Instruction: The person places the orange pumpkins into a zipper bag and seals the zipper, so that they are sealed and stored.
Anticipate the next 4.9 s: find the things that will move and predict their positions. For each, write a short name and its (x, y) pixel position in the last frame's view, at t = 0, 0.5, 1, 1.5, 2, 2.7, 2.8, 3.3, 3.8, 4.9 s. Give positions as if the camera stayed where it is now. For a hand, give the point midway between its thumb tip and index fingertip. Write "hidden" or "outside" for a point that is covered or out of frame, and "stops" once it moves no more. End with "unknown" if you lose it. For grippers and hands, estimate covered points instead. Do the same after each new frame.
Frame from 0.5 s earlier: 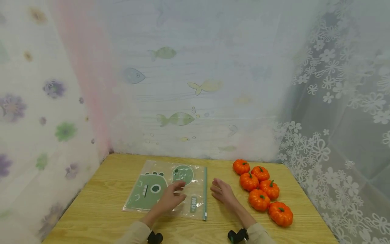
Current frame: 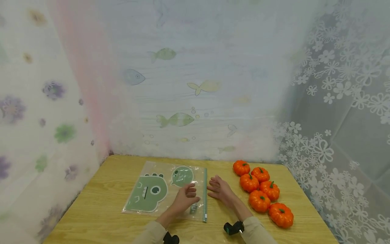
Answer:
clear zipper bag with green dinosaur print: (169, 190) (169, 190) (167, 190) (166, 191) (166, 191) (166, 193) (166, 193) (167, 192) (169, 193) (177, 177)
left hand: (196, 191) (196, 191) (199, 191) (199, 190) (198, 192) (196, 188) (196, 186) (194, 184) (192, 181) (178, 157)
right hand: (211, 177) (208, 178) (201, 183) (198, 186) (198, 187) (197, 185) (197, 184) (198, 183) (200, 183) (209, 163)

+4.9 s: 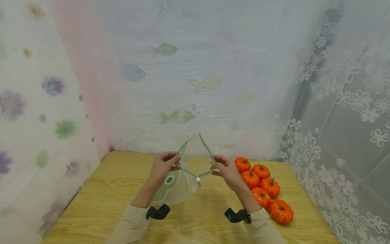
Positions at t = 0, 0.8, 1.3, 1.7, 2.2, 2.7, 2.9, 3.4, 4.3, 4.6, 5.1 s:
clear zipper bag with green dinosaur print: (179, 176) (178, 167) (178, 170) (174, 173) (174, 171) (174, 173) (175, 177) (174, 175) (173, 176) (171, 177) (169, 173)
left hand: (179, 156) (163, 148) (165, 151) (171, 151) (173, 152) (174, 153) (173, 155) (171, 153) (170, 154) (169, 154) (167, 151)
right hand: (210, 161) (212, 158) (213, 158) (207, 161) (204, 162) (206, 161) (211, 166) (221, 173) (257, 184) (267, 184) (274, 190)

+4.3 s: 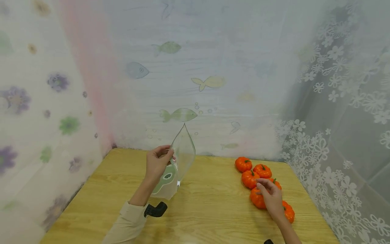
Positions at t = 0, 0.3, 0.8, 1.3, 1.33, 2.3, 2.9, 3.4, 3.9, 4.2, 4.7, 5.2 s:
small orange pumpkin: (284, 212) (284, 212) (284, 212) (284, 212) (284, 212) (279, 210) (279, 210) (281, 204) (275, 200) (267, 198) (257, 197) (242, 192)
right hand: (255, 181) (265, 183) (272, 188) (277, 195) (277, 195) (275, 205) (276, 204) (279, 199) (273, 194) (266, 195) (256, 195) (242, 190)

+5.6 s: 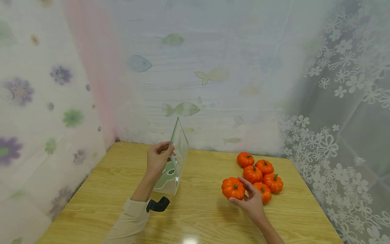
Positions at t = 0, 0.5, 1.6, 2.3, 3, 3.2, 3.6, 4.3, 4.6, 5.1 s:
small orange pumpkin: (233, 188) (222, 182) (208, 165) (197, 154) (191, 150) (192, 151) stops
left hand: (172, 145) (172, 145) (173, 146) (175, 147) (175, 147) (176, 147) (177, 146) (178, 146) stops
right hand: (233, 187) (222, 181) (208, 163) (197, 152) (189, 148) (191, 149) stops

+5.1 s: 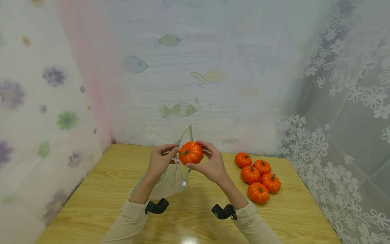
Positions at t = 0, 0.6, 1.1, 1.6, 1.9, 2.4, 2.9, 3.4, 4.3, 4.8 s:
small orange pumpkin: (191, 154) (191, 154) (190, 155) (192, 155) (192, 156) (191, 157) (189, 156) (188, 155) (175, 170) (176, 169)
right hand: (190, 152) (189, 153) (188, 154) (188, 154) (189, 155) (188, 155) (188, 152) (187, 154) (191, 150) (203, 157)

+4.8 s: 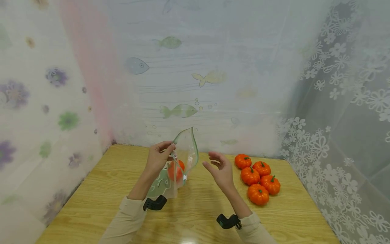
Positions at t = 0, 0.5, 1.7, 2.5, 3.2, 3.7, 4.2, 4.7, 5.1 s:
small orange pumpkin: (258, 195) (258, 195) (258, 195) (258, 195) (258, 195) (256, 193) (258, 195) (257, 190) (250, 185)
right hand: (204, 158) (217, 166) (251, 173) (257, 186) (255, 190) (256, 192) (257, 193) (256, 188) (249, 185)

